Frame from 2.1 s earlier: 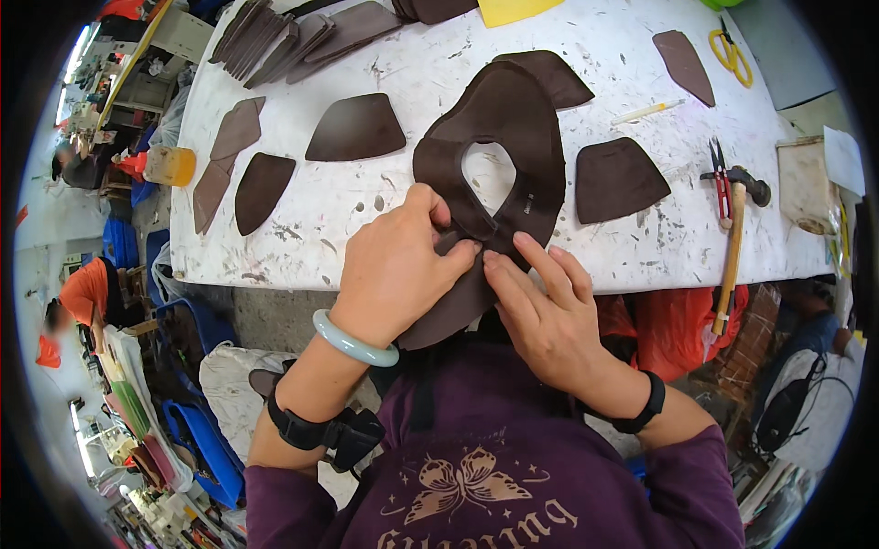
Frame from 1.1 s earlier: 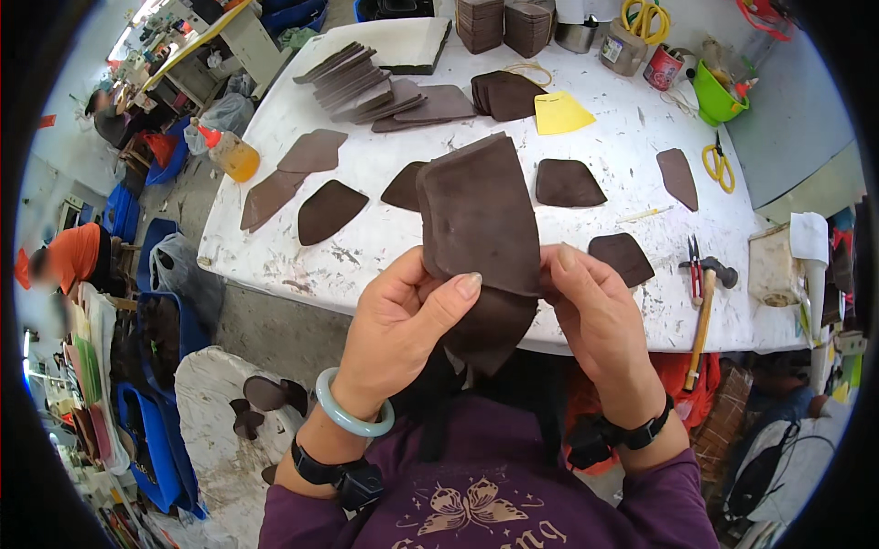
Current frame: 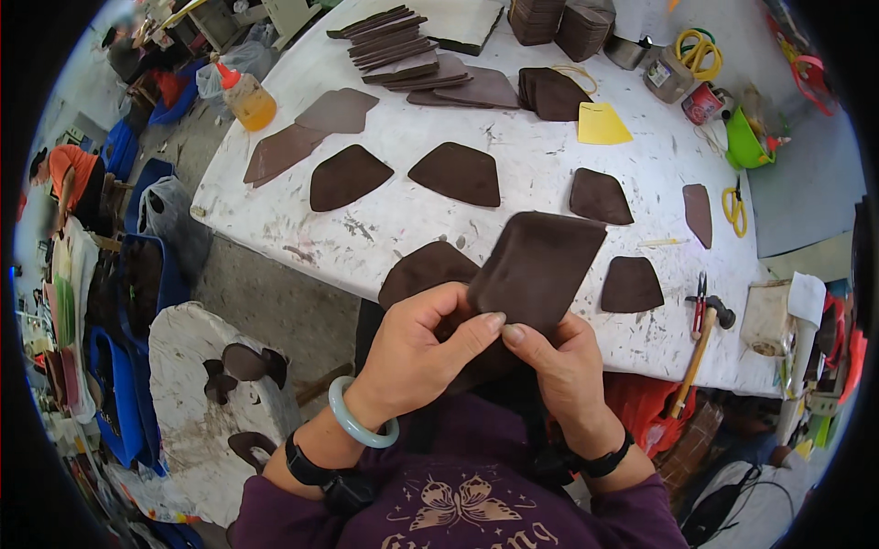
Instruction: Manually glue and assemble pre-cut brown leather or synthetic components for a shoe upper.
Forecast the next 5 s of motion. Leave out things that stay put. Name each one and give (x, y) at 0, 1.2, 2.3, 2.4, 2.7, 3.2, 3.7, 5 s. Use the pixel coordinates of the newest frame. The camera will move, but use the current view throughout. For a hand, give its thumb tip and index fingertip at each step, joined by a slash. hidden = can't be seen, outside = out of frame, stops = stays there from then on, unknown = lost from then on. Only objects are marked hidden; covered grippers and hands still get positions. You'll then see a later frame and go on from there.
brown leather shoe upper: (511, 295) (508, 351) (476, 318) (480, 318) (484, 300) (505, 298) (498, 312) (481, 307)
left hand: (493, 317)/(493, 315) (506, 328)/(523, 267) (409, 377)/(404, 353) (408, 381)/(403, 355) (444, 408)/(457, 390) (478, 340)/(465, 284) (485, 344)/(481, 280) (446, 391)/(459, 368)
right hand: (512, 330)/(505, 308) (550, 362)/(544, 349) (527, 290)/(541, 273) (525, 296)/(539, 279) (555, 277)/(545, 275) (558, 262)/(557, 231) (527, 314)/(519, 317) (514, 306)/(489, 247)

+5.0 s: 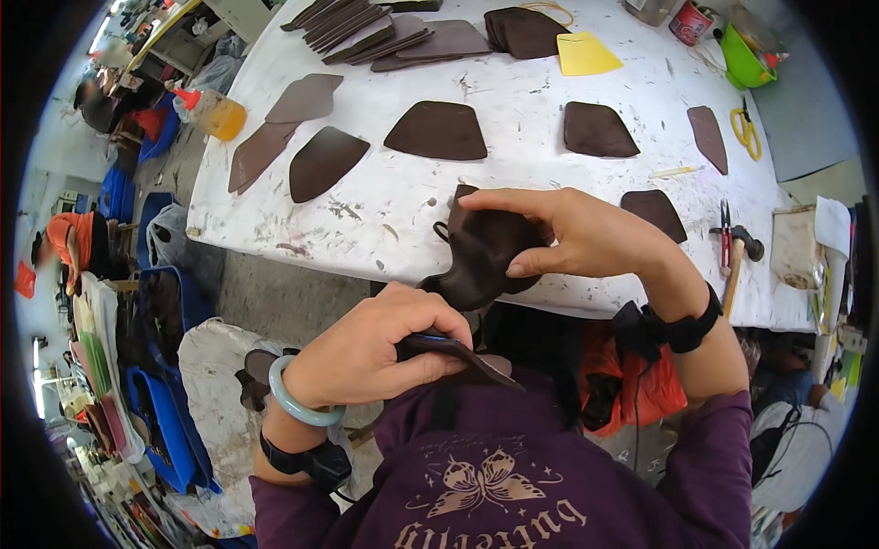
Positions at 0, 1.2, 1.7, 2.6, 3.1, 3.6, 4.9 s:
brown leather shoe upper: (478, 272) (467, 309) (465, 312) (467, 312) (467, 306) (466, 301) (467, 282)
left hand: (454, 369)/(463, 343) (437, 347)/(441, 312) (439, 351)/(438, 321) (439, 349)/(437, 326) (440, 337)/(438, 318) (446, 334)/(444, 309) (433, 300)/(437, 283)
right hand: (516, 264)/(478, 204) (497, 287)/(486, 250) (495, 289)/(485, 251) (491, 289)/(478, 255) (478, 326)/(468, 241) (473, 315)/(474, 240) (524, 291)/(532, 231)

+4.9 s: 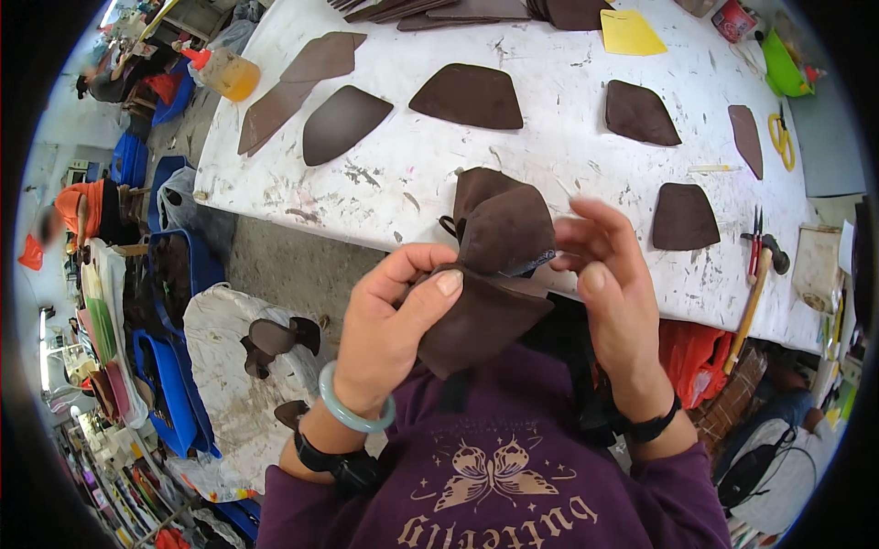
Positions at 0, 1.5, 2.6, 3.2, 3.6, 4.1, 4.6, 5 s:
left hand: (456, 281)/(461, 262) (445, 245)/(485, 258) (445, 268)/(469, 272) (444, 272)/(470, 275) (454, 286)/(467, 277) (468, 296)/(469, 282) (462, 291)/(462, 284) (451, 289)/(454, 285)
right hand: (559, 281)/(570, 214) (549, 275)/(555, 257) (537, 282)/(548, 260) (532, 275)/(543, 258) (532, 275)/(543, 258) unknown

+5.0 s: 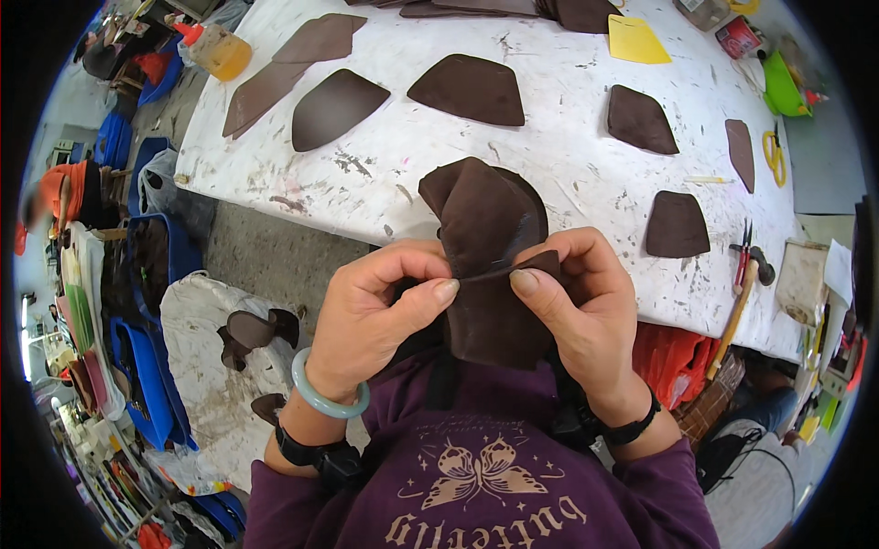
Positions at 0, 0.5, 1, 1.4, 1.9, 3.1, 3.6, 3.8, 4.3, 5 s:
left hand: (448, 288)/(449, 283) (448, 290)/(449, 296) (449, 291)/(461, 275) (427, 263)/(454, 255) (490, 304)/(476, 238) (463, 300)/(481, 262) (461, 306)/(479, 266) (462, 296)/(476, 263) (455, 276)/(478, 246) (455, 270)/(469, 247)
right hand: (521, 277)/(538, 257) (515, 269)/(536, 251) (513, 276)/(538, 260) (515, 281)/(545, 267) (508, 287)/(534, 257) (512, 277)/(523, 273) (510, 284)/(530, 250) (507, 291)/(526, 237) (500, 293)/(508, 270) (493, 302)/(506, 292)

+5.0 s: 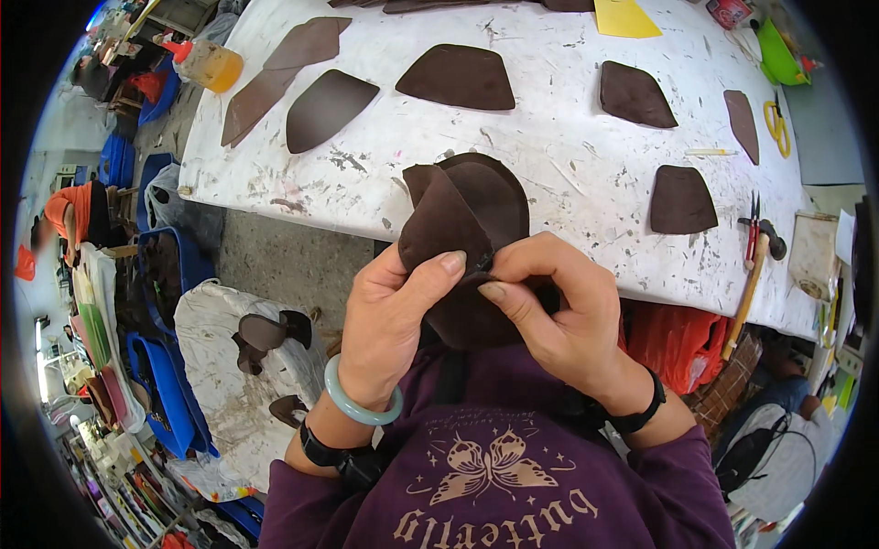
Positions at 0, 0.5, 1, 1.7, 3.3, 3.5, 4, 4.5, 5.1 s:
brown leather shoe upper: (467, 244) (463, 244) (467, 246) (464, 248) (464, 235) (481, 231) (479, 235) (487, 229) (479, 302)
left hand: (451, 258)/(465, 234) (449, 259)/(464, 232) (448, 250)/(460, 234) (454, 266)/(466, 241) (463, 287)/(455, 213) (479, 285)/(483, 213) (460, 280)/(451, 248) (470, 273)/(452, 234) (440, 334)/(431, 290)
right hand: (492, 289)/(505, 277) (489, 295)/(501, 284) (494, 290)/(505, 276) (501, 271)/(510, 265) (494, 275)/(488, 252) (500, 275)/(483, 245) (512, 259)/(495, 214) (513, 249)/(487, 213) (531, 267)/(512, 237)

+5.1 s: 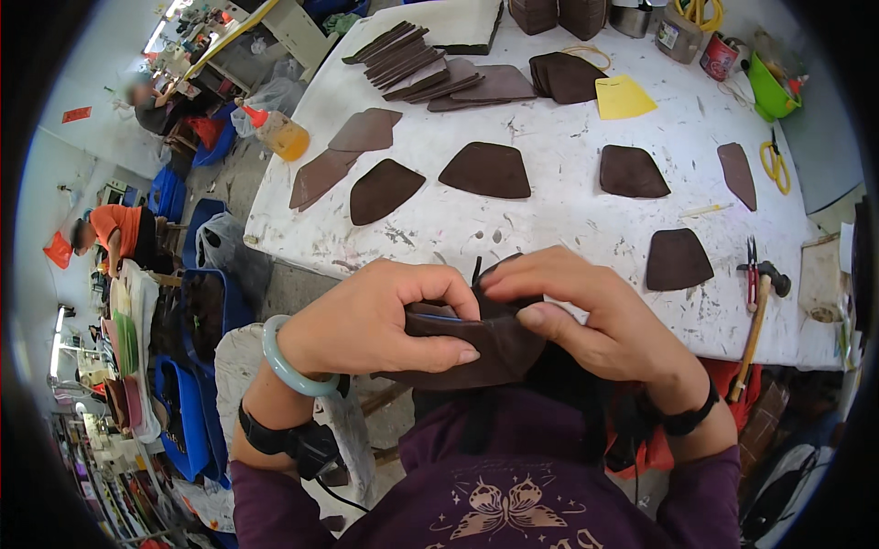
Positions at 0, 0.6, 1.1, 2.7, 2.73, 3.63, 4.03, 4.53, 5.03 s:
brown leather shoe upper: (492, 336) (491, 360) (489, 373) (447, 315) (448, 316) (450, 318) (446, 318) (448, 320) (454, 316)
left hand: (462, 359)/(458, 328) (466, 373)/(463, 339) (465, 383)/(461, 358) (440, 328)/(463, 261) (444, 330)/(464, 263) (460, 349)/(459, 304) (459, 352)/(454, 307) (465, 350)/(453, 302) (480, 343)/(472, 312)
right hand: (528, 311)/(516, 291) (515, 344)/(504, 341) (508, 354)/(501, 355) (488, 336)/(466, 305) (488, 338)/(464, 307) (502, 334)/(500, 332) (497, 347)/(491, 338) (500, 348)/(495, 337) (513, 339)/(512, 331)

